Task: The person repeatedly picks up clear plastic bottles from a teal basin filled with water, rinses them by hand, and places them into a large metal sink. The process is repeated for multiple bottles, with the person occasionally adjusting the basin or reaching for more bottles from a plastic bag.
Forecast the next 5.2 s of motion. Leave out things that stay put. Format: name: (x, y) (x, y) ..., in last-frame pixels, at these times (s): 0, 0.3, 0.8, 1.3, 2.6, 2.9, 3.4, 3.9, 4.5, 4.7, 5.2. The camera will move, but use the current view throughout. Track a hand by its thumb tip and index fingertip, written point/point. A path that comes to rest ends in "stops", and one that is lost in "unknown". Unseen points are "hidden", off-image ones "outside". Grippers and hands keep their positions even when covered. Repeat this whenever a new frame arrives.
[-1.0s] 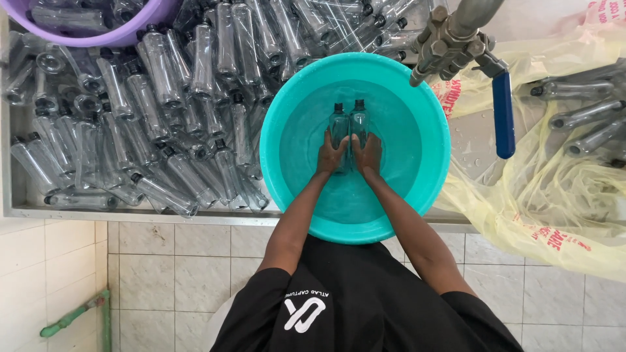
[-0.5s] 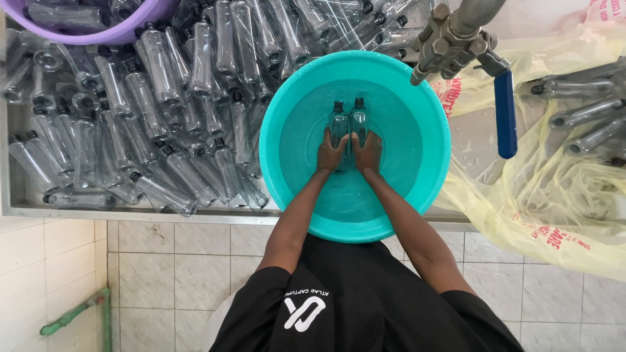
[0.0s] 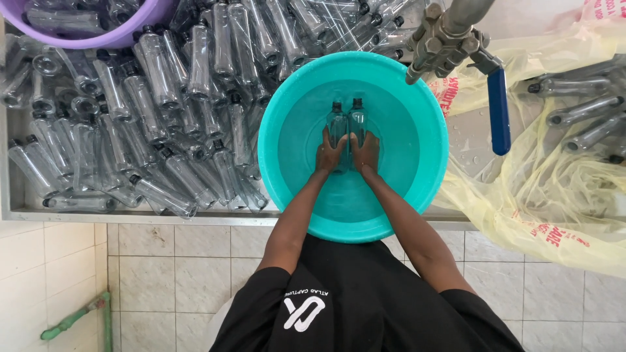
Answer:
clear plastic bottle with black neck: (337, 136) (337, 136) (339, 139) (332, 157) (332, 179) (320, 164) (317, 179) (316, 179) (304, 179) (303, 174) (121, 69)
clear plastic bottle with black neck: (357, 133) (357, 133) (361, 135) (368, 162) (389, 178) (376, 173) (371, 173) (373, 175) (338, 187) (328, 189) (140, 79)
left hand: (347, 135)/(327, 124) (347, 133)/(328, 122) (355, 134)/(336, 127) (335, 152)/(340, 158) (330, 172)/(334, 163) (317, 156)/(321, 143) (312, 168)/(327, 169) (308, 163)/(327, 163) (297, 162)/(321, 172) (292, 156)/(315, 172) (139, 76)/(119, 66)
right hand: (350, 133)/(364, 133) (350, 133)/(364, 131) (362, 129)/(367, 126) (366, 160)/(356, 163) (395, 167)/(378, 167) (383, 159)/(364, 160) (378, 162)/(364, 157) (383, 162)/(352, 168) (343, 171)/(323, 173) (340, 174)/(318, 184) (358, 189)/(365, 185)

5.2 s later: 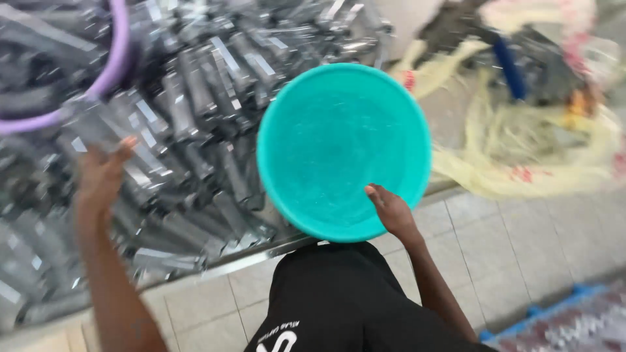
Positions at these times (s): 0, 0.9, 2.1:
yellow plastic bag with red print: (518, 108) (518, 108) (542, 106)
left hand: (128, 144)/(97, 141) (317, 121)/(297, 97) (421, 67)/(417, 57)
right hand: (368, 191)/(368, 187) (425, 138)/(431, 124) outside

